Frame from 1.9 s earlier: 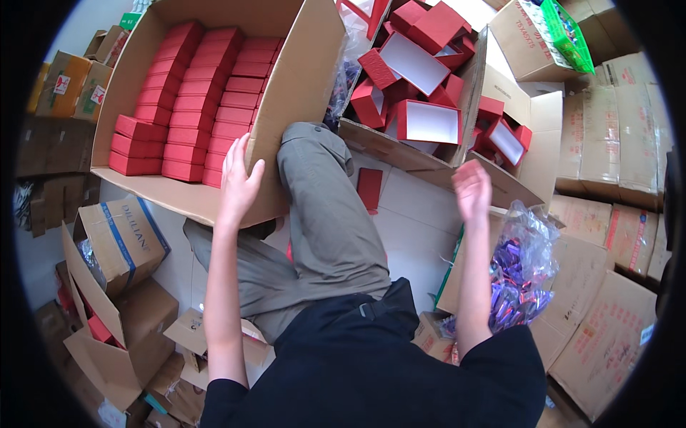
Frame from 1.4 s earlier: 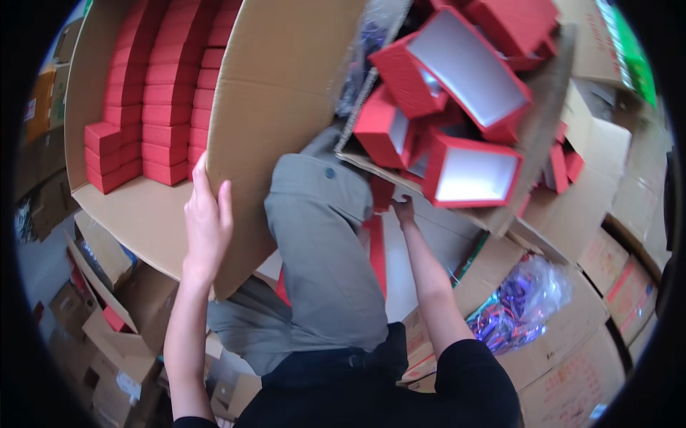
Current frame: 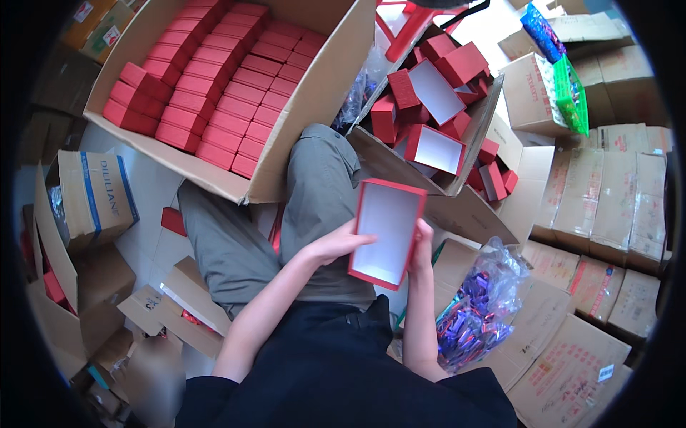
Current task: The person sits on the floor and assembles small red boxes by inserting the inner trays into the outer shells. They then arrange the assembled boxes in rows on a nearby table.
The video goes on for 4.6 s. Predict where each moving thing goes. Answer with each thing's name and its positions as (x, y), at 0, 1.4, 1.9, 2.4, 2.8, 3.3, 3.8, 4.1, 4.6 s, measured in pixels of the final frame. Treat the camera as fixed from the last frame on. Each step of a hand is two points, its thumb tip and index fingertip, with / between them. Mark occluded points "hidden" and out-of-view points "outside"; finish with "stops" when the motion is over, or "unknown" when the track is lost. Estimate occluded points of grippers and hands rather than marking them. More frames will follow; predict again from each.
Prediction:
red box half with white lining: (386, 233) (517, 115) hidden hidden hidden hidden hidden hidden hidden
red box lid: (174, 221) (174, 221) (174, 221) (174, 221) (174, 221) (173, 223) (157, 227) (136, 269) (166, 278)
left hand: (378, 234)/(378, 220) (229, 266)/(229, 248) (205, 280)/(206, 272) (201, 234)/(205, 235) (190, 218)/(178, 233) (190, 213)/(175, 231) (163, 244)/(170, 227) (139, 289)/(137, 259) (168, 315)/(139, 274)
right hand: (418, 217)/(397, 208) (518, 125)/(520, 122) (469, 115)/(466, 114) (152, 162)/(134, 135) (147, 136)/(131, 120) (148, 134)/(134, 114) (137, 152)/(118, 136) (145, 271)/(139, 234) (194, 289)/(188, 229)

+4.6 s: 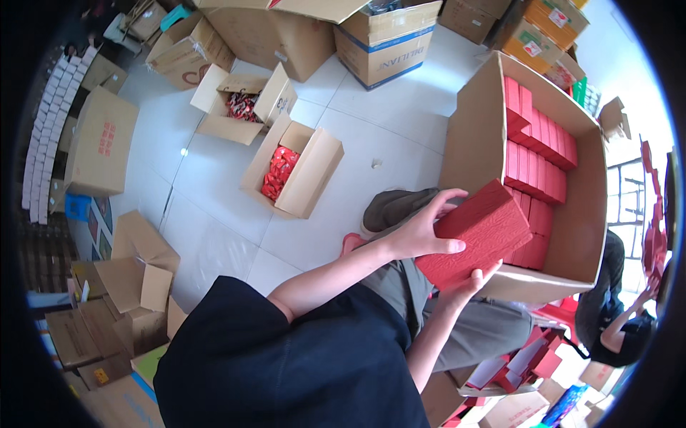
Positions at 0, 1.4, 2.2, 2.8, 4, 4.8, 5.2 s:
red box lid: (475, 235) (475, 329) (507, 374) stops
red box tray with white lining: hidden (461, 369) (455, 427) hidden hidden hidden hidden
red box lid: (525, 105) (525, 105) (525, 105) (525, 105) (525, 105) (525, 105) (534, 117)
closed red box: (501, 107) (501, 107) (501, 107) (501, 107) (490, 95) (495, 97) (506, 100)
left hand: (463, 249)/(466, 195) (486, 320)/(479, 324) (497, 342)/(505, 347) (507, 184)/(514, 179) (496, 105)/(481, 94) (495, 105)/(479, 103) (509, 106)/(490, 104)
right hand: (478, 272)/(496, 246) (453, 386)/(466, 361) outside/(453, 424) (524, 255)/(530, 253) (522, 262)/(527, 257) (525, 194)/(533, 188) (535, 129)/(538, 136)

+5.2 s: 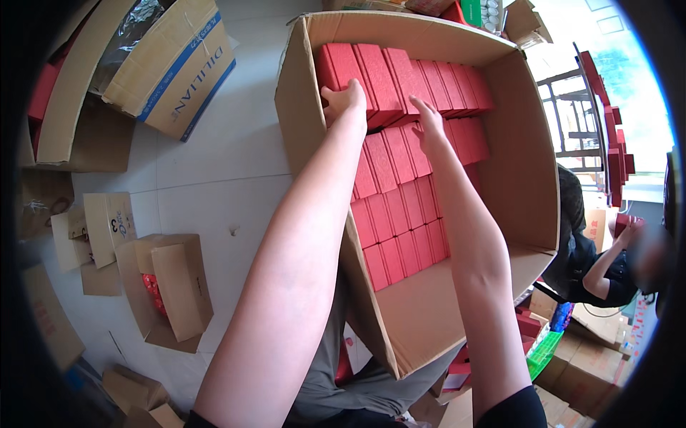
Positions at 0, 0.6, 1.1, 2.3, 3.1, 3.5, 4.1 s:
red box lid: (403, 80) (543, 331) (429, 401) (454, 396) outside outside outside
red box lid: (376, 81) (525, 319) (407, 395) (411, 412) stops
closed red box: (343, 77) (490, 294) (379, 382) (388, 406) outside stops
left hand: (352, 83)/(321, 91) (454, 323)/(445, 273) (359, 398)/(353, 370) (389, 396)/(402, 386) outside/(430, 390) outside/(434, 397) outside/(435, 403)
right hand: (412, 98)/(420, 98) (507, 366)/(527, 342) (406, 411)/(420, 392) (442, 403)/(443, 378) outside/(445, 419) outside/(449, 422) outside/(470, 405)

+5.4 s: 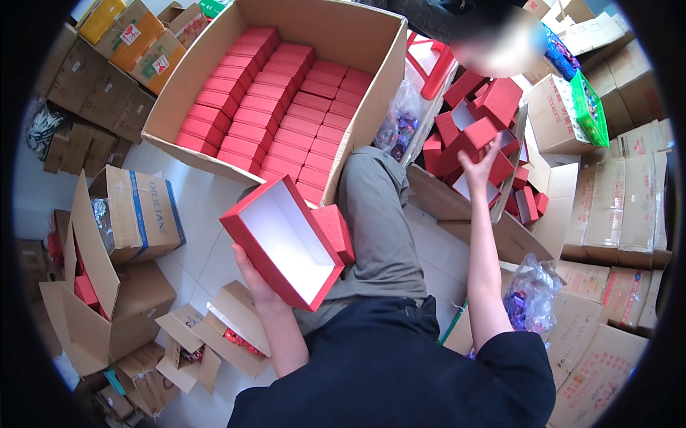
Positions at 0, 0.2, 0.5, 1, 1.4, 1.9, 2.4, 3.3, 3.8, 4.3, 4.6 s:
red box lid: (283, 243) (274, 248) (286, 245) (383, 247) (537, 194) (519, 211) stops
red box lid: (333, 232) (333, 232) (333, 232) (333, 232) (333, 232) (324, 236) (333, 236) (349, 233) (344, 224) (323, 229) (322, 224)
left hand: (228, 248)/(252, 222) (225, 254)/(250, 228) (234, 248)/(261, 221) (357, 240)/(352, 209) (306, 233)/(302, 214) (292, 242)/(291, 229) (326, 264)/(298, 215) (341, 262)/(315, 208) (334, 239)/(308, 192) (314, 234)/(300, 189) (314, 229)/(298, 186)
right hand: (462, 152)/(500, 137) (460, 165)/(487, 134) (462, 161)/(479, 128) (390, 263)/(388, 246) (536, 217)/(526, 215) (344, 273)/(348, 222) (340, 261)/(354, 184) (361, 229)/(367, 176) (359, 227)/(369, 167) (354, 241)/(364, 175) (355, 237)/(369, 174)

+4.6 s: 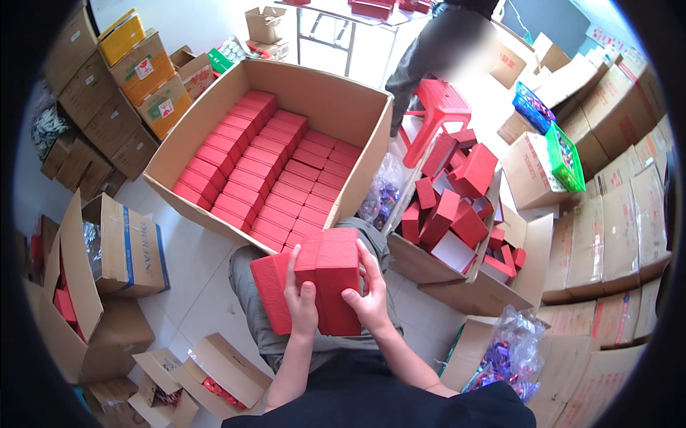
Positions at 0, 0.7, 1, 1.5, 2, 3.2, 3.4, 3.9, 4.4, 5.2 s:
red box lid: (318, 280) (301, 281) (312, 275) (315, 277) (349, 307) (338, 311) (339, 311) (338, 308) (341, 307) (345, 306)
red box tray with white lining: (341, 280) (328, 278) (346, 275) (410, 265) (515, 277) (468, 244) (470, 243) (466, 248) (475, 249) (425, 277)
left hand: (309, 285)/(294, 248) (288, 285)/(282, 253) (314, 285)/(300, 256) (293, 275)/(301, 251) (323, 285)/(365, 282) (308, 291)/(338, 287) stops
right hand: (344, 294)/(356, 242) (335, 306)/(345, 251) (349, 297)/(357, 249) (437, 270)/(413, 254) (531, 283)/(524, 270) (466, 241)/(489, 254) (465, 241)/(490, 253) (450, 251)/(483, 256) (453, 247)/(486, 258) (452, 275)/(457, 276)

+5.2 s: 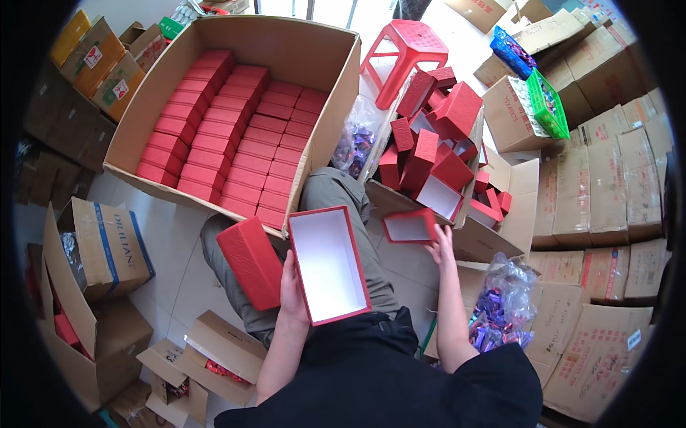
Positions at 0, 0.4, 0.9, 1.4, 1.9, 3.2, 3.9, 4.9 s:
red box lid: (329, 265) (319, 267) (377, 269) (493, 208) stops
red box tray with white lining: (411, 227) (367, 217) (367, 217) (367, 217) (367, 217) (460, 176) (396, 170) (396, 170)
closed red box: (251, 263) (251, 263) (251, 263) (268, 253) (250, 260) (279, 252) (325, 261) (302, 248)
left hand: (290, 252)/(319, 244) (284, 254)/(314, 244) (359, 257)/(351, 227) (263, 261)/(258, 237) (233, 262)/(199, 249) (270, 256)/(227, 227) (313, 259)/(278, 219) (294, 261)/(257, 212)
right hand: (439, 224)/(445, 224) (391, 213)/(389, 209) (419, 270)/(396, 239) (481, 234)/(475, 232) (364, 227)/(363, 228) (432, 181)/(448, 176) (373, 235)/(370, 216) (334, 260)/(335, 229)

